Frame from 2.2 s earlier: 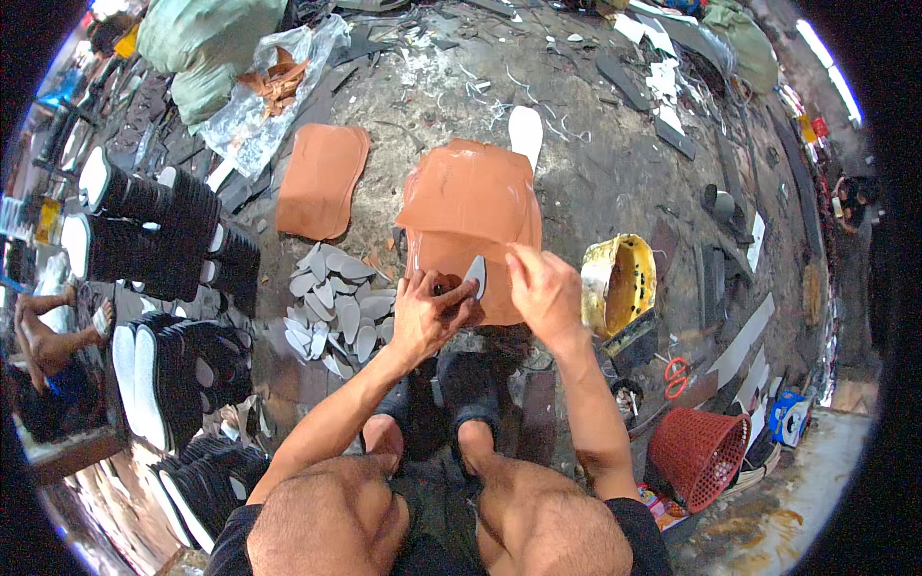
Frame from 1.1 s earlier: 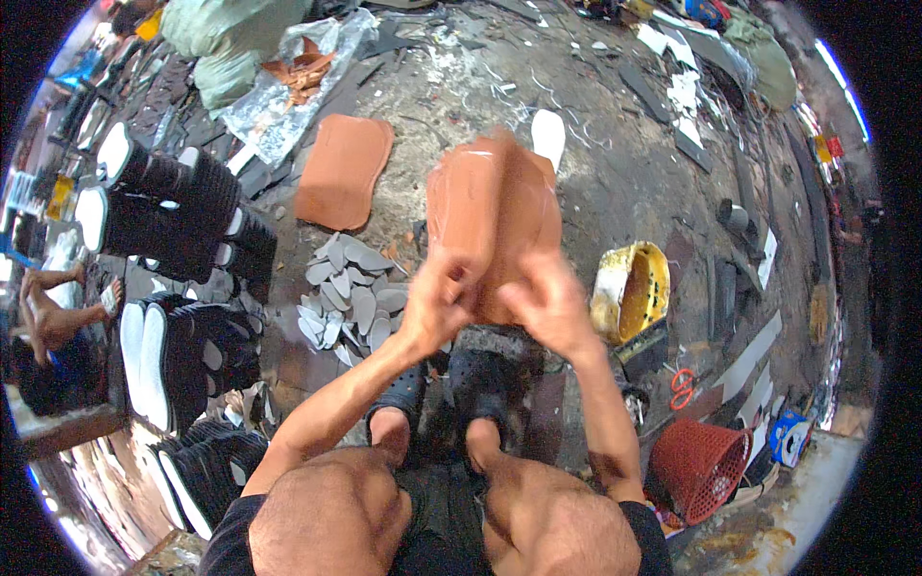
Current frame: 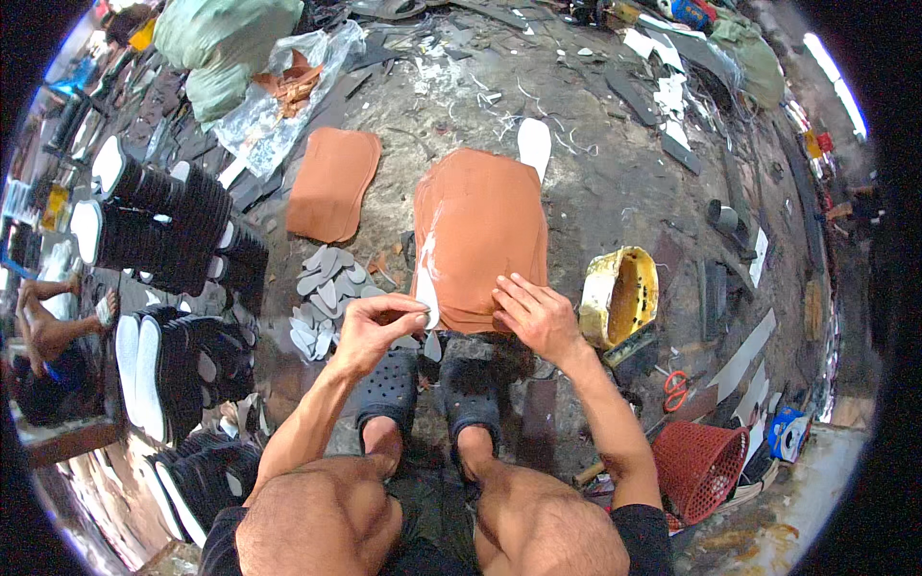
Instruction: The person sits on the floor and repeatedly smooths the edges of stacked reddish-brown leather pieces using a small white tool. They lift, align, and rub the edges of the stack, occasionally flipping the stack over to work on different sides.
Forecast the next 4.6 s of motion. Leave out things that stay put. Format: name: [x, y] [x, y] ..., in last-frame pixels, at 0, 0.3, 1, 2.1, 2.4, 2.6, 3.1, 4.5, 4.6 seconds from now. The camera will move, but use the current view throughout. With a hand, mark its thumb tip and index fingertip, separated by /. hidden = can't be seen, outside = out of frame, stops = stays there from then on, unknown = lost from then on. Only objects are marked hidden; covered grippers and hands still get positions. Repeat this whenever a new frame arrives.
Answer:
reddish-brown leather sheet: [481, 238] [532, 175] [479, 212] [470, 229] [461, 227] [414, 145] [348, 179] [332, 185] [332, 185]
small gray oval pad: [428, 300] [494, 286] [486, 283] hidden hidden hidden hidden hidden hidden
left hand: [423, 319]/[421, 314] [484, 305]/[485, 295] [473, 310]/[480, 289] [466, 315]/[461, 298] [448, 291]/[412, 254] [382, 222]/[331, 198] [321, 195]/[320, 189] [438, 375]/[435, 349] [430, 361]/[424, 341]
right hand: [500, 317]/[500, 291] [568, 240]/[571, 222] [506, 275]/[512, 263] [488, 311]/[495, 304] [473, 325]/[481, 293] [546, 294]/[557, 258] [494, 330]/[494, 310] [484, 374]/[488, 345] [487, 376]/[492, 341]

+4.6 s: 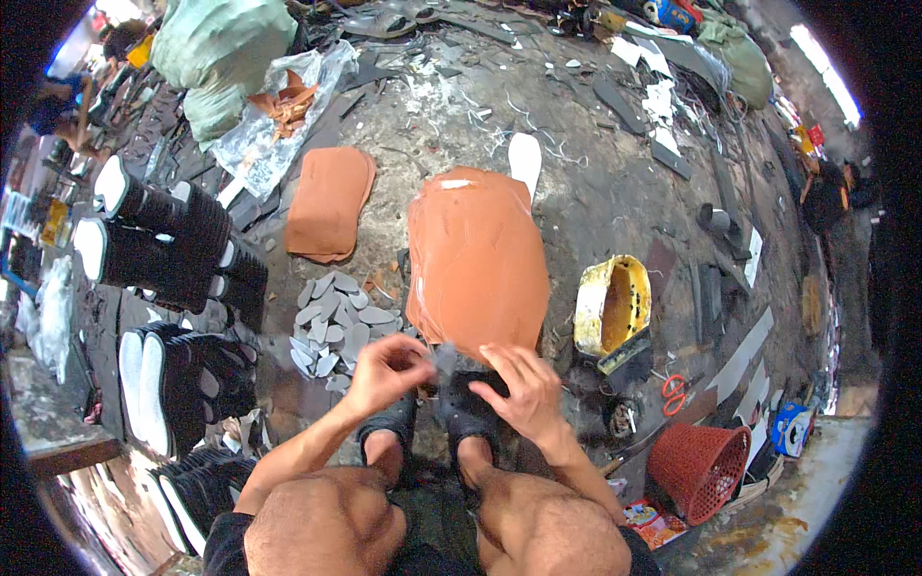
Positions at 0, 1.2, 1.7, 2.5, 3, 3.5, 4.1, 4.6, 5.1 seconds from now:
reddish-brown leather sheet: [477, 265] [464, 234] [459, 238] [459, 248] [332, 196] stops
reddish-brown leather sheet: hidden hidden hidden hidden [511, 252] [478, 248] [478, 248] [478, 248] [489, 179]
small gray oval pad: hidden hidden hidden hidden hidden [390, 278] [449, 309] [441, 361] [474, 289]
left hand: [430, 368]/[425, 349] [468, 323]/[469, 299] [466, 325]/[469, 300] [432, 300]/[412, 285] [346, 280]/[353, 259] [384, 298]/[377, 291] [363, 323]/[369, 313] [419, 364]/[421, 341] [464, 309]/[470, 296]
right hand: [486, 382]/[491, 348] [494, 306]/[494, 295] [490, 307]/[486, 291] [464, 338]/[466, 308] [555, 259]/[582, 232] [450, 293]/[451, 267] [468, 302]/[469, 289] [466, 352]/[464, 334] [542, 259]/[542, 249]

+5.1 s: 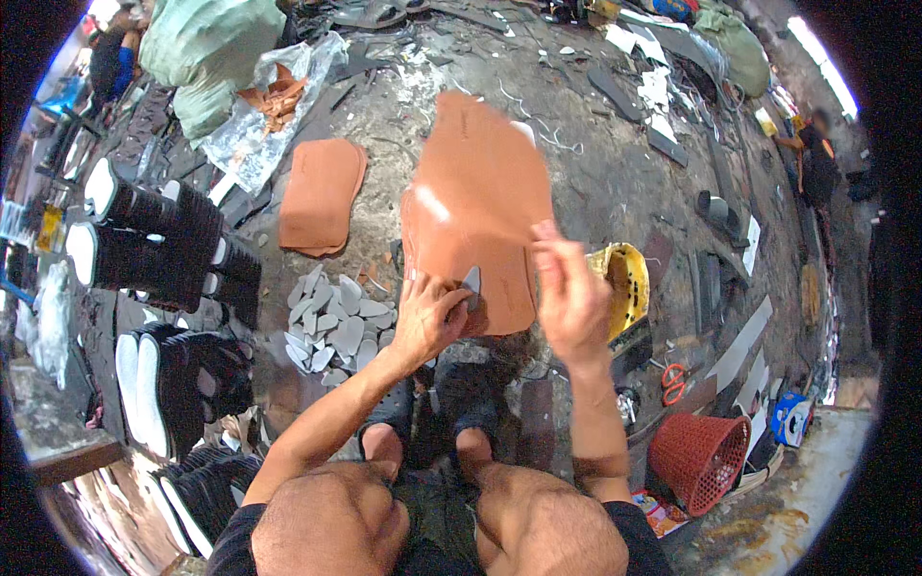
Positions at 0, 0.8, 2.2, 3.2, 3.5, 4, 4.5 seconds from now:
reddish-brown leather sheet: [484, 173] [455, 240] [317, 191] stops
reddish-brown leather sheet: hidden hidden [474, 249] [474, 249] [474, 249] [474, 249] [484, 162]
small gray oval pad: hidden hidden hidden [449, 358] [440, 369] [463, 368] [467, 288]
left hand: [461, 305]/[467, 292] [468, 322]/[470, 309] [296, 228]/[292, 221] [435, 372]/[435, 343] [445, 385]/[446, 367] [437, 381]/[439, 358] [470, 317]/[467, 299]
right hand: [540, 255]/[539, 245] [491, 310]/[489, 297] [471, 340]/[471, 312] [450, 353]/[455, 331] [457, 364]/[462, 356] [481, 358]/[493, 334] [540, 261]/[539, 245]

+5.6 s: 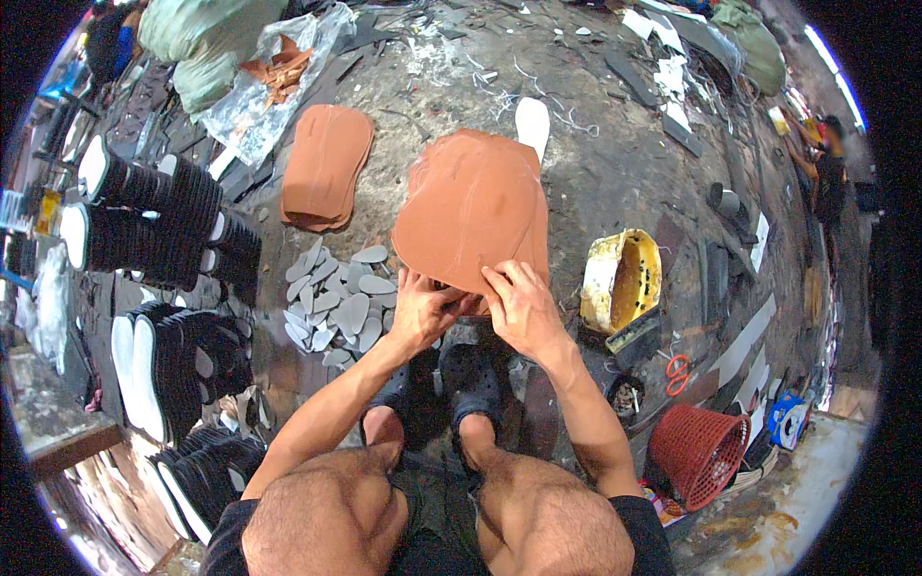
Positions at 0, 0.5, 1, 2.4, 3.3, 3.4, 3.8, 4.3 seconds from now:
reddish-brown leather sheet: [464, 212] [468, 225] [327, 164] [327, 164] [327, 164] [327, 164] [327, 164] hidden
reddish-brown leather sheet: hidden hidden [529, 216] [470, 216] [465, 215] [462, 212] [470, 196] [318, 159]
left hand: [470, 304]/[473, 284] [427, 270]/[411, 262] [357, 239]/[357, 214] [464, 307]/[462, 293] [476, 311]/[468, 294] [447, 293]/[439, 286] [433, 256]/[397, 225] [299, 197]/[288, 190]
right hand: [493, 289]/[494, 274] [476, 324]/[480, 289] [584, 250]/[590, 231] [482, 298]/[485, 280] [496, 288]/[496, 283] [493, 291]/[495, 286] [506, 293]/[515, 263] [476, 317]/[477, 294]

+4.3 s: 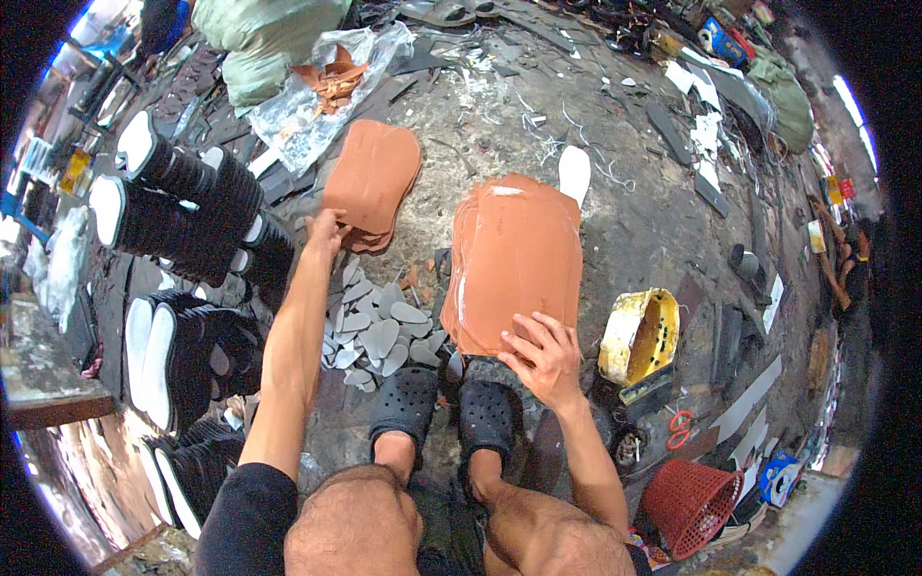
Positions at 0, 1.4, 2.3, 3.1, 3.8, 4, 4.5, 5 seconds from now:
reddish-brown leather sheet: [372, 177] [390, 186] [390, 186] [390, 186] [390, 186] [390, 186] hidden hidden
reddish-brown leather sheet: [517, 264] [517, 264] [627, 186] [529, 243] [522, 258] [527, 265] [385, 186] [385, 186]
small gray oval pad: hidden [426, 322] [537, 314] [521, 315] hidden hidden hidden hidden
left hand: [347, 211]/[336, 202] [426, 336]/[424, 305] [524, 338]/[526, 322] [511, 341]/[517, 320] [495, 337]/[484, 316] [486, 312]/[473, 288] [373, 292]/[373, 273] [447, 360]/[452, 340]
right hand: [509, 358]/[513, 337] [500, 397]/[494, 377] [674, 253]/[666, 252] [548, 320]/[550, 312] [524, 349]/[529, 330] [512, 362]/[519, 322] [587, 306]/[596, 283] [539, 363]/[543, 338]

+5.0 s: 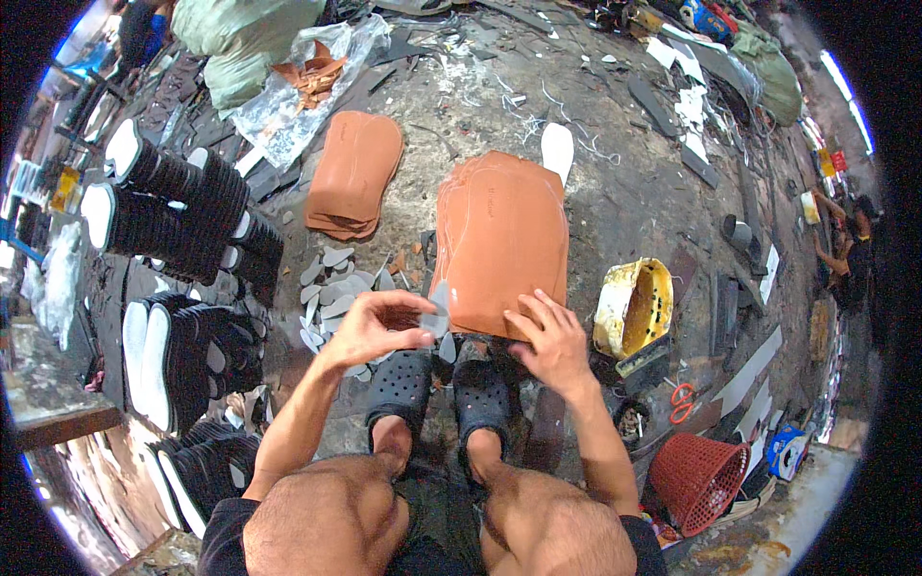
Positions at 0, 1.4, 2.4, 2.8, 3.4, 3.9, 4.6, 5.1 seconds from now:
reddish-brown leather sheet: [503, 245] [494, 232] [393, 118] [353, 172] [345, 167] [353, 168] stops
reddish-brown leather sheet: hidden hidden [501, 244] [501, 244] [603, 283] [497, 247] [497, 247] [579, 244]
small gray oval pad: hidden hidden hidden hidden hidden [400, 307] [380, 302] [495, 276]
left hand: [425, 341]/[429, 320] [485, 315]/[492, 293] [362, 178]/[328, 163] [328, 201]/[296, 203] [313, 216]/[304, 211] [393, 315]/[385, 306] [381, 322]/[375, 317] [489, 301]/[491, 286]
right hand: [521, 337]/[522, 310] [513, 299]/[511, 284] [570, 295]/[579, 266] [498, 334]/[502, 316] [698, 318]/[693, 286] [536, 247]/[552, 214] [416, 330]/[410, 306] [607, 266]/[598, 255]

